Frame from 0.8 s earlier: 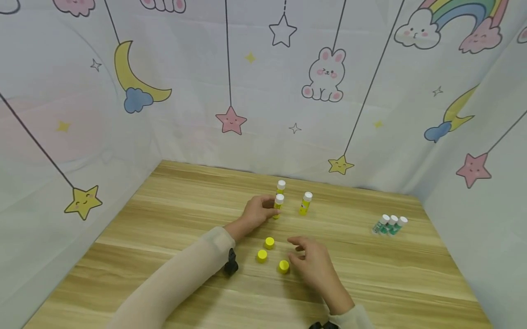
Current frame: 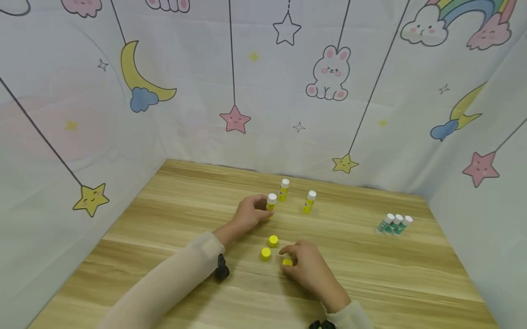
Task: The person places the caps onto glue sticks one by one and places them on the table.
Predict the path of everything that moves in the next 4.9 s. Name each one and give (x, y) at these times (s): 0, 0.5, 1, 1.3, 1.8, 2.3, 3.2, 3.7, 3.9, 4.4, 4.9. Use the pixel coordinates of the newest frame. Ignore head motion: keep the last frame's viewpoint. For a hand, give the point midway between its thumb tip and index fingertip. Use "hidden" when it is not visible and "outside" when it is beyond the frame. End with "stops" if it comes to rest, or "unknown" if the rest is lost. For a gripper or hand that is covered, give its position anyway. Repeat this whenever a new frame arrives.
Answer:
yellow glue stick: (271, 205) (264, 210) (261, 214) (258, 217) (257, 219) (256, 221) (257, 225) stops
yellow glue stick cap: (287, 264) (288, 261) (290, 257) (292, 253) (292, 240) (291, 234) (292, 227) stops
left hand: (269, 206) (263, 212) (258, 217) (256, 220) (254, 223) (252, 224) (252, 225) (251, 221) stops
right hand: (276, 258) (278, 261) (282, 256) (285, 251) (285, 237) (285, 231) (286, 226) stops

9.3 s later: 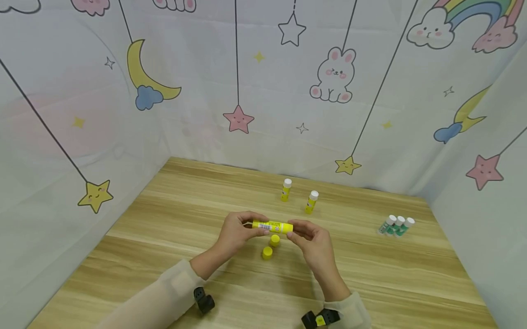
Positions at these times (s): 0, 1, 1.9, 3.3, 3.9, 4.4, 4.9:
yellow glue stick: (270, 226) (271, 228) (273, 228) (330, 225) (366, 222) (378, 223) (379, 223)
yellow glue stick cap: (288, 228) (288, 229) (290, 230) (346, 223) (376, 215) (385, 214) (385, 214)
right hand: (283, 226) (284, 227) (286, 227) (341, 220) (367, 213) (375, 212) (375, 212)

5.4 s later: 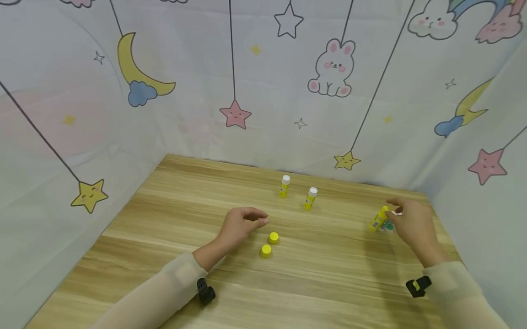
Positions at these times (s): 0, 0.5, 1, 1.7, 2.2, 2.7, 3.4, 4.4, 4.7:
left hand: (263, 218) (269, 211) (277, 205) (297, 198) (305, 198) (307, 198) (309, 199) (308, 200) (303, 198)
right hand: (378, 207) (355, 217) (329, 225) (318, 231) (315, 231) (316, 232) (319, 231) (316, 228) (313, 227)

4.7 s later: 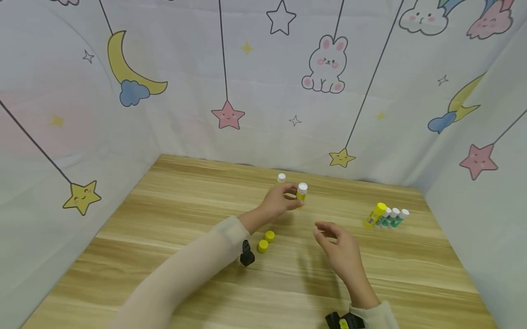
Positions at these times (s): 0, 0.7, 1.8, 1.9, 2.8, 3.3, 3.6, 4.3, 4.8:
yellow glue stick: (301, 195) (278, 206) (252, 208) (252, 208) (251, 210) (253, 210) (253, 211) (257, 213) (260, 216)
yellow glue stick cap: (270, 237) (270, 237) (270, 237) (270, 237) (272, 237) (280, 238) (285, 234) (296, 225) (300, 222)
left hand: (298, 196) (276, 210) (251, 212) (250, 212) (248, 213) (249, 213) stops
right hand: (308, 225) (296, 225) (273, 225) (270, 228) (264, 235) (272, 234) (278, 231) (290, 224) (294, 222)

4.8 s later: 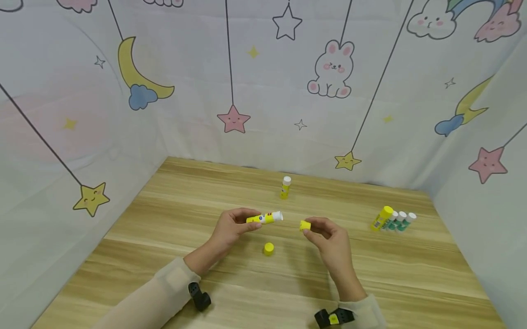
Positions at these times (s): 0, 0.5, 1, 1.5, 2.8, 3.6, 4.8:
yellow glue stick: (265, 218) (268, 221) (270, 221) (272, 222) (275, 225) stops
yellow glue stick cap: (306, 225) (305, 226) (306, 225) (303, 226) (297, 229) stops
left hand: (257, 218) (259, 219) (261, 218) (263, 220) (268, 222) stops
right hand: (299, 224) (300, 225) (299, 224) (297, 225) (292, 226) stops

